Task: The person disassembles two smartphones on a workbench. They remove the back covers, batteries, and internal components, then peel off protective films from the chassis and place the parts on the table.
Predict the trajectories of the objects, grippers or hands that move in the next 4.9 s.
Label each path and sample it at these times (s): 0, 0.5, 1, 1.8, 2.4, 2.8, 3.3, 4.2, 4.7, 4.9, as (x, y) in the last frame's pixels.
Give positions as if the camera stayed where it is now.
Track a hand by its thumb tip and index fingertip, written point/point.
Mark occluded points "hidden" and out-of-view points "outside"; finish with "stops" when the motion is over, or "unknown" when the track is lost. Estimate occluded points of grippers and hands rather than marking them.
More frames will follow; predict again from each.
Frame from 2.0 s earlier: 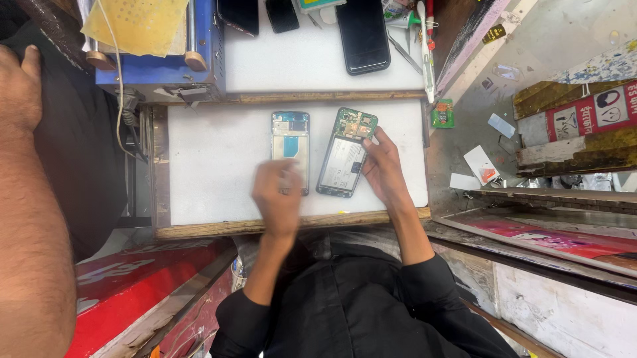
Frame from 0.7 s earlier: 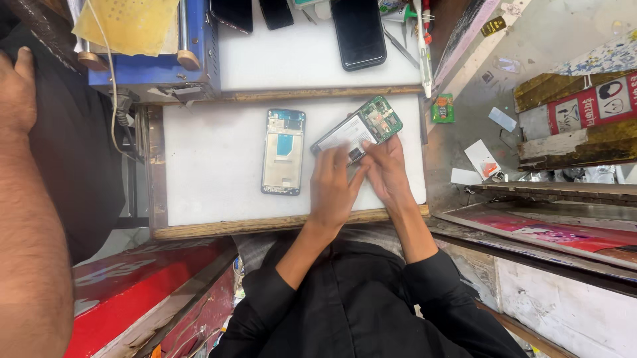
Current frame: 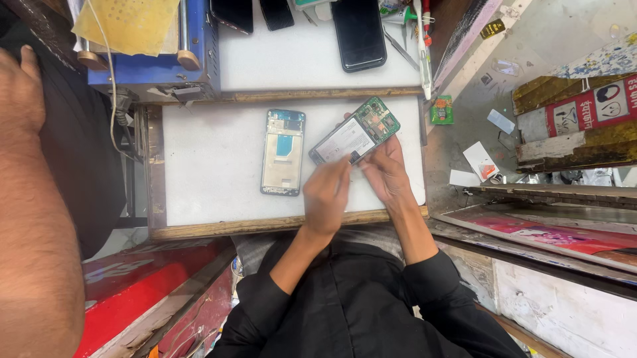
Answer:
opened smartphone with green circuit board: (356, 134) (354, 134) (356, 133) (355, 127) (345, 144) (339, 148) (357, 143) (356, 145) (354, 148) (353, 150)
silver phone battery: (343, 143) (341, 142) (344, 142) (350, 139) (347, 149) (343, 152) (329, 153) (301, 160) (232, 145) (229, 138)
left hand: (351, 168)/(350, 156) (348, 168)/(351, 150) (354, 162)/(353, 154) (364, 161)/(351, 157) (363, 161)/(350, 170) (357, 167)/(351, 176) (321, 152)/(313, 153) (296, 151)/(292, 146) (235, 150)/(228, 136) (239, 157)/(226, 126)
right hand: (370, 147)/(368, 112) (362, 160)/(365, 112) (363, 161)/(365, 112) (383, 115)/(369, 83) (377, 103)/(336, 93) (365, 110)/(327, 107) (388, 101)/(349, 92) (370, 108)/(348, 108) (368, 111)/(348, 108) (368, 114)/(347, 111)

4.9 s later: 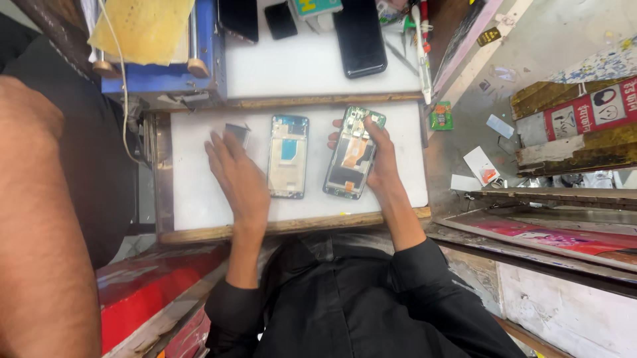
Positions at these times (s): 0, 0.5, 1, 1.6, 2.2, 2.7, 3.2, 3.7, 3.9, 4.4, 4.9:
opened smartphone with green circuit board: (354, 153) (356, 150) (355, 149) (354, 149) (352, 153) (343, 160) (351, 152) (354, 154) (358, 154) (363, 149) (366, 148)
silver phone battery: (234, 142) (244, 150) stops
left hand: (243, 161)/(230, 131) (341, 145)/(335, 134) (342, 149)/(339, 125) (340, 158)/(344, 144) (349, 169)/(354, 158) (332, 176)/(345, 167) (354, 160)/(358, 154) (352, 181)/(359, 175) (358, 182)/(359, 175) (337, 171)/(351, 157) (338, 179)/(346, 169)
right hand: (368, 118)/(348, 116) (375, 119)/(350, 104) (379, 120)/(352, 107) (383, 116)/(350, 106) (382, 118)/(344, 107) (367, 118)/(327, 116) (369, 113)/(340, 107) (373, 102)/(332, 105) (375, 105)/(337, 106) (384, 102)/(347, 100) (393, 111)/(369, 98)

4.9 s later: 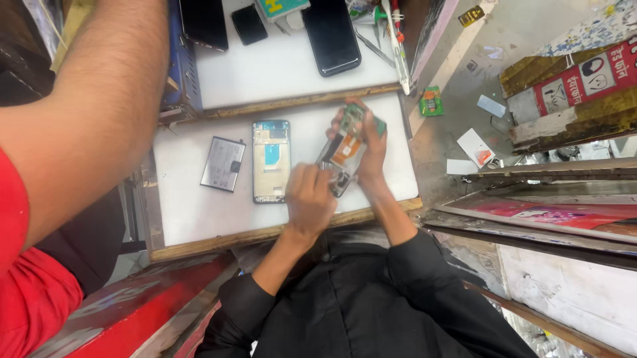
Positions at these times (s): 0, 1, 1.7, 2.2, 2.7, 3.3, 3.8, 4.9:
opened smartphone with green circuit board: (347, 149) (347, 156) (354, 151) (354, 137) (356, 134) (393, 124) (378, 140) (362, 141)
clear plastic film with black tab: (336, 176) (338, 177) (336, 178) (338, 167) (337, 169) (324, 185) (370, 60) (373, 42)
left hand: (323, 184)/(329, 173) (317, 179)/(327, 164) (320, 182)/(324, 164) (327, 188)/(332, 178) (324, 192)/(330, 181) (310, 180)/(311, 169) (355, 70)/(351, 63) (348, 157)/(343, 146)
right hand: (370, 111)/(346, 99) (368, 129)/(348, 113) (369, 137)/(359, 125) (371, 128)/(359, 113) (371, 123)/(364, 106) (424, 110)/(408, 95) (406, 122)/(385, 108) (398, 113)/(375, 108)

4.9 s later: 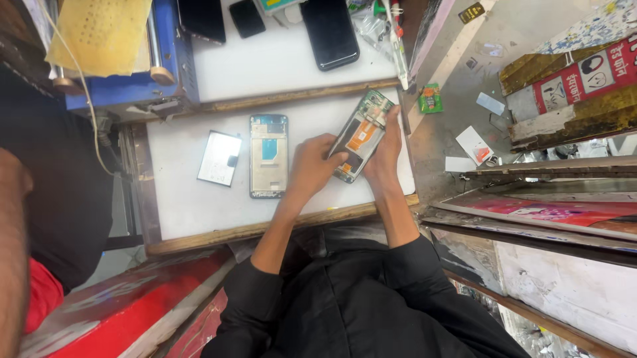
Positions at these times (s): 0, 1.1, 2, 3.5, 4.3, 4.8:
opened smartphone with green circuit board: (362, 136) (368, 146) (347, 144) (328, 132) (333, 152) (334, 151)
left hand: (348, 152)/(343, 140) (354, 201)/(350, 183) (359, 191)/(325, 149) (329, 187)/(329, 164) (324, 142)/(328, 129) (319, 144)/(325, 132)
right hand: (398, 108)/(376, 104) (400, 117)/(338, 105) (381, 117)/(334, 106) (367, 118)/(327, 101) (363, 125)/(329, 122) (362, 126)/(329, 124)

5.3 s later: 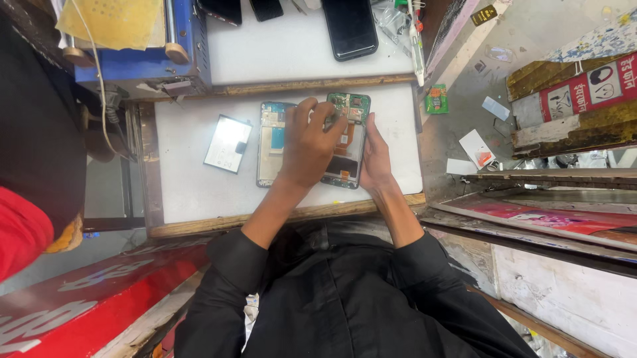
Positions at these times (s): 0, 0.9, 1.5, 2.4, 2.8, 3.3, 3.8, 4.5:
opened smartphone with green circuit board: (345, 141) (340, 141) (341, 142) (337, 142) (343, 140) (334, 144) (330, 154) (334, 152)
left hand: (340, 133)/(343, 116) (346, 128)/(346, 120) (342, 129)/(343, 122) (341, 143)/(344, 134) (344, 152)/(344, 138) (338, 137)/(349, 123) (338, 133)/(344, 123) (315, 108)/(324, 100)
right hand: (374, 116)/(342, 112) (371, 116)/(342, 112) (372, 116)/(340, 113) (367, 115)/(335, 113) (375, 114)/(328, 108) (366, 120)/(337, 116) (365, 119)/(324, 128) (356, 123)/(324, 128)

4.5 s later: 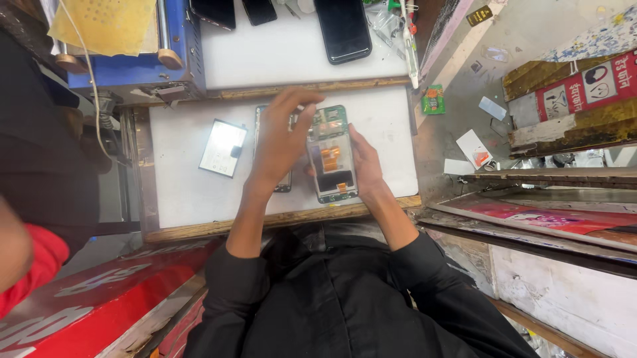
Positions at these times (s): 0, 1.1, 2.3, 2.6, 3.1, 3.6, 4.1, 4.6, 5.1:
small metal prying blade: hidden hidden hidden hidden (300, 114) (311, 122) (319, 119) (317, 120) (311, 115)
left hand: (311, 111)/(320, 103) (317, 101)/(324, 92) (183, 91)/(165, 82) (184, 100)/(183, 96) (297, 124)/(295, 116) (309, 130)/(304, 120) (322, 128)/(319, 120) (312, 119)/(314, 114) (306, 119)/(305, 115)
right hand: (353, 125)/(321, 131) (357, 124)/(325, 126) (357, 123)/(322, 122) (357, 125)/(322, 124) (358, 128)/(323, 131) (365, 134)/(340, 128) (369, 140)/(343, 134) (368, 132)/(332, 128) (367, 124)/(325, 124)

